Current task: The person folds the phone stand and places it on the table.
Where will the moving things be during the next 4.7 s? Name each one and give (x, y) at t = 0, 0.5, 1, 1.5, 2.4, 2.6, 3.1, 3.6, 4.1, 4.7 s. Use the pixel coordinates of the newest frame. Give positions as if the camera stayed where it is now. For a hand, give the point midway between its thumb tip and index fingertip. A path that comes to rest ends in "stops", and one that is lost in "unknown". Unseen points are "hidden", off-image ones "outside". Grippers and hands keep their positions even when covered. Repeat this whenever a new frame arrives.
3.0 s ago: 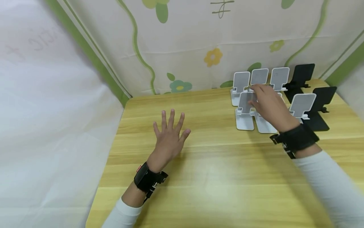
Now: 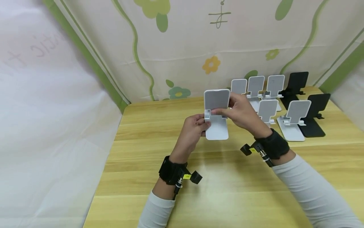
white folding phone stand: (216, 115) (218, 116) (215, 116) (206, 118) (206, 117) (207, 117) (207, 117) (207, 117) (208, 118) (204, 116)
left hand: (210, 119) (212, 120) (209, 120) (201, 116) (198, 113) (199, 114) (197, 111) (201, 113) (202, 114) (206, 125)
right hand: (213, 105) (214, 102) (216, 97) (209, 114) (216, 110) (214, 116) (214, 118) (214, 119) (215, 121) (210, 125)

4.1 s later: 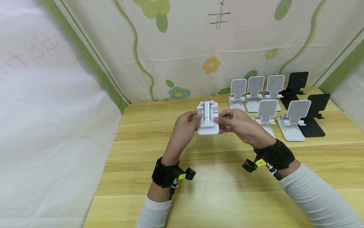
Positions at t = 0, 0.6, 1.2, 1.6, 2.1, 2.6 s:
white folding phone stand: (208, 118) (204, 116) (159, 111) (138, 118) (137, 121) (137, 122)
left hand: (202, 114) (207, 125) (159, 119) (137, 124) (135, 127) (137, 122)
right hand: (215, 121) (210, 125) (262, 101) (267, 103) stops

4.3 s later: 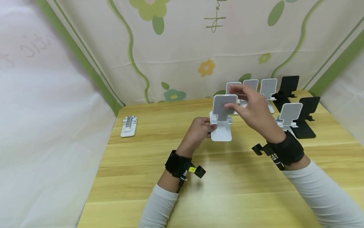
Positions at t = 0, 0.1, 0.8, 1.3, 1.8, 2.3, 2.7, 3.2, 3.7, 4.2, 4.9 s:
white folding phone stand: (222, 118) (223, 117) (224, 118) (220, 119) (209, 118) (205, 115) (209, 115) (208, 116) (209, 116) (211, 116) (207, 113)
left hand: (218, 124) (219, 124) (220, 125) (217, 124) (206, 117) (201, 115) (203, 114) (203, 113) (206, 115) (205, 113) (209, 123)
right hand: (227, 99) (226, 100) (223, 104) (224, 99) (214, 116) (209, 125) (217, 113) (216, 116) stops

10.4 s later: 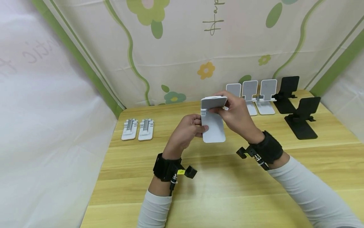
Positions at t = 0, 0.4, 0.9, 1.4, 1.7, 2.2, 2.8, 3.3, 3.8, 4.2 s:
white folding phone stand: (213, 119) (211, 118) (208, 120) (198, 117) (199, 116) (203, 118) (204, 119) (204, 120) (205, 120) (202, 118)
left hand: (209, 124) (206, 123) (204, 120) (193, 116) (193, 116) (197, 116) (197, 115) (199, 116) (201, 115) (204, 125)
right hand: (211, 105) (211, 98) (210, 107) (201, 129) (201, 126) (208, 113) (209, 115) (209, 116) (211, 118) (209, 120)

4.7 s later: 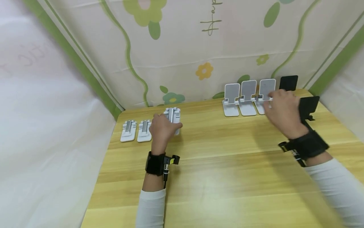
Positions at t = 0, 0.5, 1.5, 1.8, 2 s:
white folding phone stand: (173, 119) (160, 123) (161, 126) stops
black folding phone stand: (308, 111) (300, 119) (300, 118) (300, 119) (298, 116)
left hand: (175, 127) (164, 132) (162, 134) (163, 134) (165, 130)
right hand: (269, 98) (312, 100) (309, 98) (310, 96) (311, 94)

